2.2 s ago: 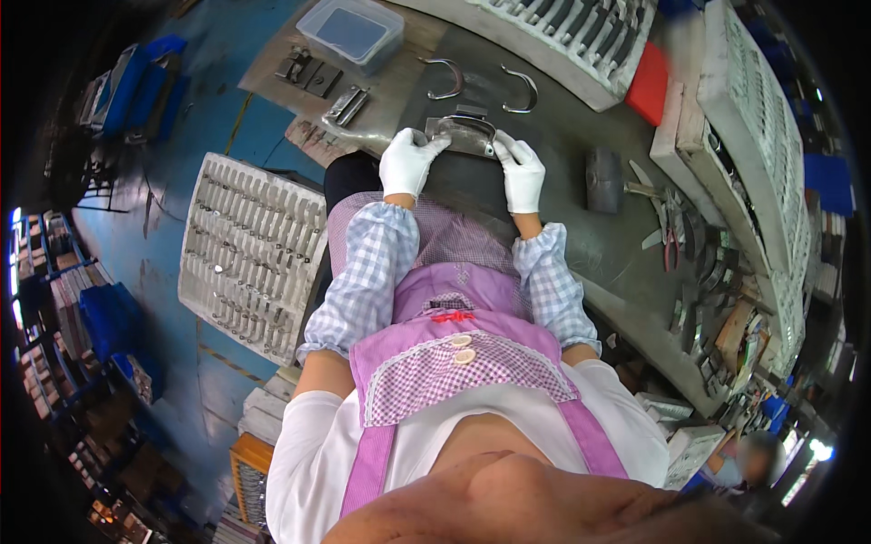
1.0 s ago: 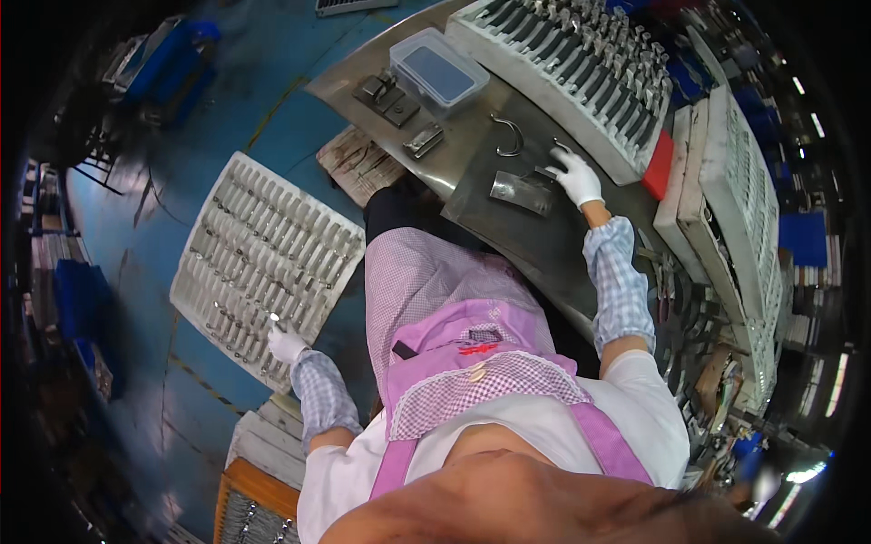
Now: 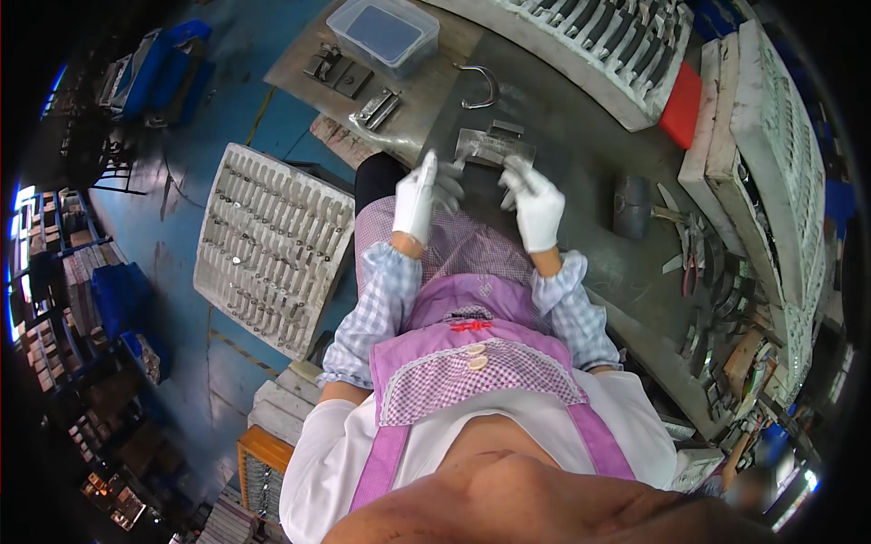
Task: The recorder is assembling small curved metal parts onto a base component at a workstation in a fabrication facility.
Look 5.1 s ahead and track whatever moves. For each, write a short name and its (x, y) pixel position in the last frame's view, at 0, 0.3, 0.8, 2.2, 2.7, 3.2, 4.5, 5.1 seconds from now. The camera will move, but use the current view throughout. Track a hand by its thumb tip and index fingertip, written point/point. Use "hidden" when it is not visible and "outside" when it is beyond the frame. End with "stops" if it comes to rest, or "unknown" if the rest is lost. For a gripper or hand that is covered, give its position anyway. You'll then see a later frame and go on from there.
curved metal handle: (485, 154) (488, 142) (498, 142) (239, 306) hidden hidden hidden hidden
curved metal handle: hidden hidden hidden hidden hidden hidden (595, 131) (588, 100)
left hand: (432, 155)/(452, 172) (466, 156)/(449, 155) (468, 151)/(449, 155) (248, 293)/(240, 300) (243, 283)/(242, 291) (240, 287)/(246, 295) (547, 101)/(555, 100) (483, 116)/(488, 103)
right hand: (503, 179)/(503, 164) (524, 160)/(526, 149) (523, 160)/(531, 147) (467, 164)/(465, 153) (475, 163)/(474, 151) (466, 166)/(463, 155) (593, 126)/(599, 117) (583, 128)/(572, 126)

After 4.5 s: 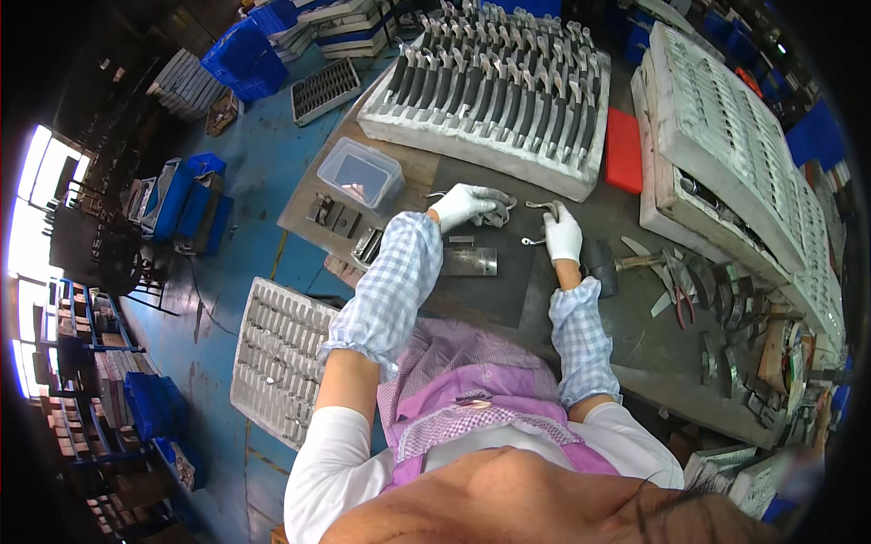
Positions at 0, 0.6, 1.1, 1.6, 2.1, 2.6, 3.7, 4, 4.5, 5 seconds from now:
curved metal handle: (553, 214) (530, 190) (545, 222) stops
curved metal handle: hidden (516, 232) (457, 258) (470, 254) (404, 331) (272, 428) hidden hidden hidden hidden
curved metal handle: hidden hidden hidden hidden hidden hidden (427, 295) (466, 252) (461, 258) (454, 259)
left hand: (492, 207)/(501, 202) (443, 236)/(446, 224) (438, 276)/(429, 273) (445, 270)/(431, 278) (377, 334)/(382, 334) (270, 424)/(268, 426) (423, 340)/(427, 339) (435, 296)/(435, 291) (443, 273)/(431, 280) (445, 269)/(431, 276)
right hand: (543, 211)/(547, 200) (524, 218)/(517, 220) (479, 266)/(480, 258) (490, 268)/(492, 254) (463, 292)/(462, 283) (469, 277)/(469, 270) (433, 321)/(437, 324) (472, 264)/(476, 259) (488, 259)/(489, 251) (478, 271)/(483, 252)

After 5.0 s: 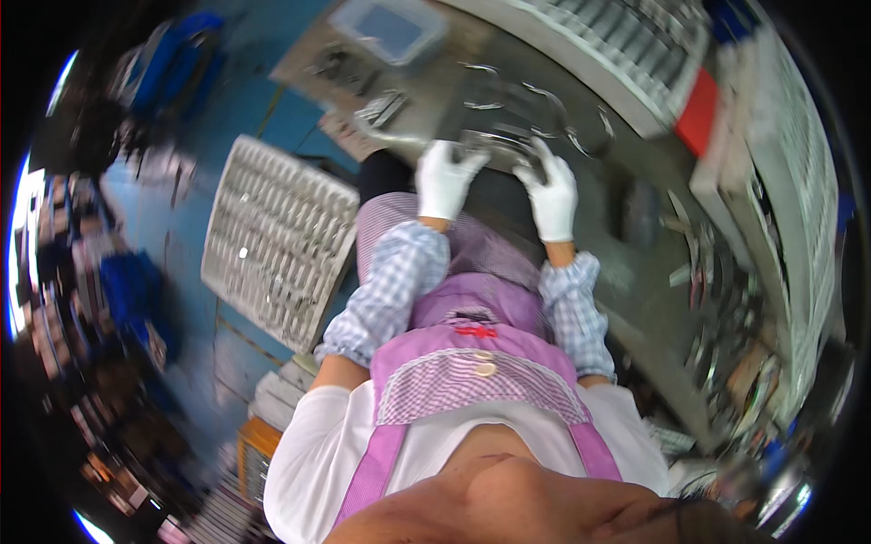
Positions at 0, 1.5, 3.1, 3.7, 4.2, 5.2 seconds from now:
curved metal handle: (606, 141) (606, 141) (606, 141) (606, 141) (593, 135) (508, 139)
curved metal handle: (495, 146) (482, 200) (324, 244) (240, 296) hidden hidden
left hand: (481, 154)/(460, 157) (476, 181)/(487, 183) (336, 241)/(339, 240) (240, 295)/(241, 297) (398, 210)/(407, 198) (434, 138)/(444, 145)
right hand: (520, 169)/(533, 150) (528, 226)/(523, 203) (493, 194)/(491, 179) (617, 133)/(628, 129) (634, 146)/(618, 142) (520, 165)/(519, 156)

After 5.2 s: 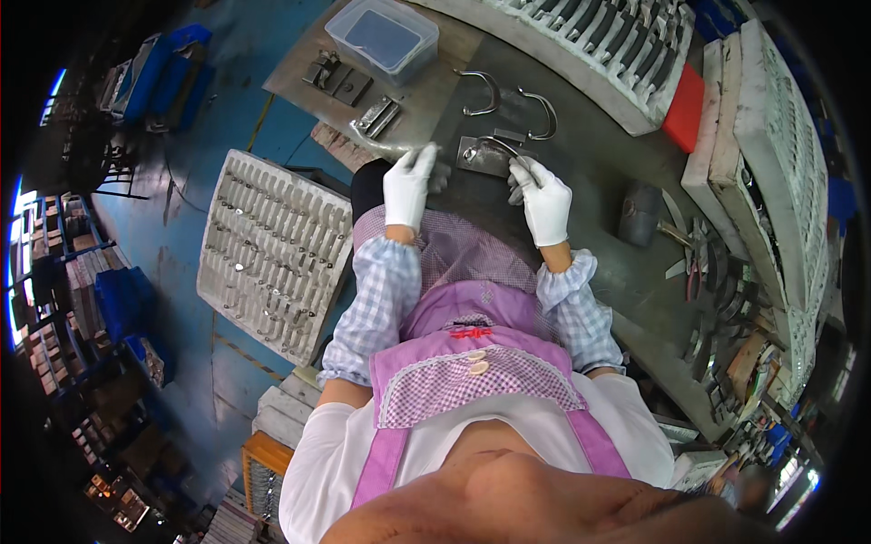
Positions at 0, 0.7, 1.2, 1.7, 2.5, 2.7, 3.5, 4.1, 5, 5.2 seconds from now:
black rubber mallet: (641, 215) (641, 215) (641, 215) (643, 203) (754, 223) (579, 250) (633, 207) stops
curved metal handle: (550, 113) (550, 113) (550, 113) (550, 113) (550, 113) (550, 113) (550, 113) (550, 113) (554, 102) (570, 104)
curved metal handle: (501, 144) (491, 154) (485, 151) (390, 224) (492, 190) (493, 193) (498, 151) (477, 160) hidden hidden
left hand: (429, 146)/(438, 153) (469, 164)/(452, 167) (470, 159)/(446, 167) (376, 223)/(397, 219) (481, 203)/(476, 197) (477, 208)/(480, 201) (473, 161)/(453, 164) (468, 166)/(467, 177) (263, 309)/(264, 311) (307, 270)/(308, 270)
right hand: (514, 169)/(512, 160) (510, 172)/(512, 158) (517, 169)/(526, 151) (657, 201)/(654, 169) (639, 223)/(628, 203) (580, 255)/(579, 245) (535, 165)/(537, 150) (509, 180)/(514, 164) (562, 120)/(555, 101) (571, 128)/(557, 112)

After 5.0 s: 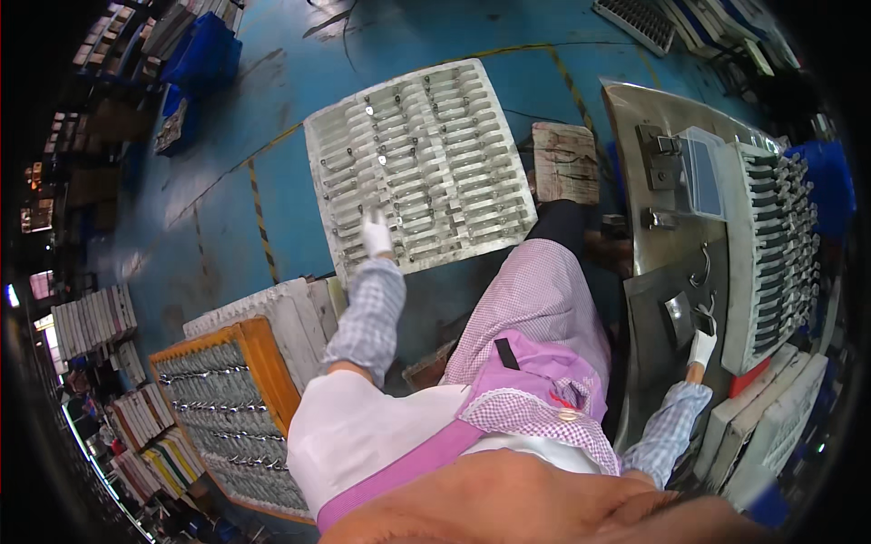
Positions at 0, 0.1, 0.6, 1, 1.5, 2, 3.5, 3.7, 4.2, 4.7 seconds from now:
curved metal handle: (710, 313) (712, 320) (680, 368) (644, 341) (674, 314) (679, 313) hidden hidden hidden hidden
curved metal handle: hidden hidden hidden hidden hidden hidden (348, 203) (436, 219) (688, 321) (677, 317)
left hand: (367, 204)/(361, 204) (456, 225)/(449, 222) (649, 341)/(643, 349) (653, 317)/(648, 331) (659, 306)/(647, 293) (663, 304)/(648, 290) (359, 200)/(349, 204) (450, 223)/(444, 221) (632, 327)/(634, 320) (663, 306)/(649, 295)
right hand: (702, 324)/(708, 310) (697, 330)/(699, 314) (681, 399)/(687, 379) (648, 357)/(661, 344) (680, 341)/(685, 337) (679, 339)/(684, 333) (648, 319)/(652, 310) (624, 317)/(626, 308) (681, 338)/(675, 335) (674, 341)/(681, 337)

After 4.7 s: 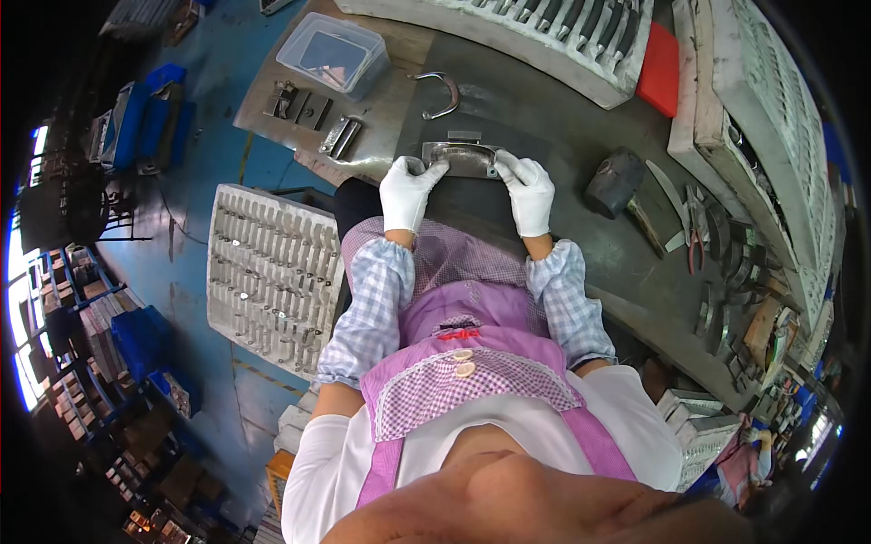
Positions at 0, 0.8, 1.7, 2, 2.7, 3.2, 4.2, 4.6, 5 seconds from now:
curved metal handle: (468, 150) (281, 343) hidden hidden hidden hidden hidden hidden hidden
curved metal handle: hidden hidden (289, 317) (413, 193) (466, 152) (430, 171) (285, 356) hidden hidden
left hand: (443, 163)/(423, 173) (281, 333)/(288, 340) (301, 310)/(302, 306) (423, 264)/(422, 252) (441, 168)/(424, 177) (427, 175)/(429, 192) (298, 342)/(295, 346) (296, 352)/(290, 354) (304, 351)/(300, 351)
right hand: (496, 168)/(499, 156) (450, 192)/(447, 178) (400, 227)/(400, 224) (435, 201)/(434, 192) (499, 165)/(503, 154) (467, 187)/(466, 170) (436, 189)/(425, 180) stops

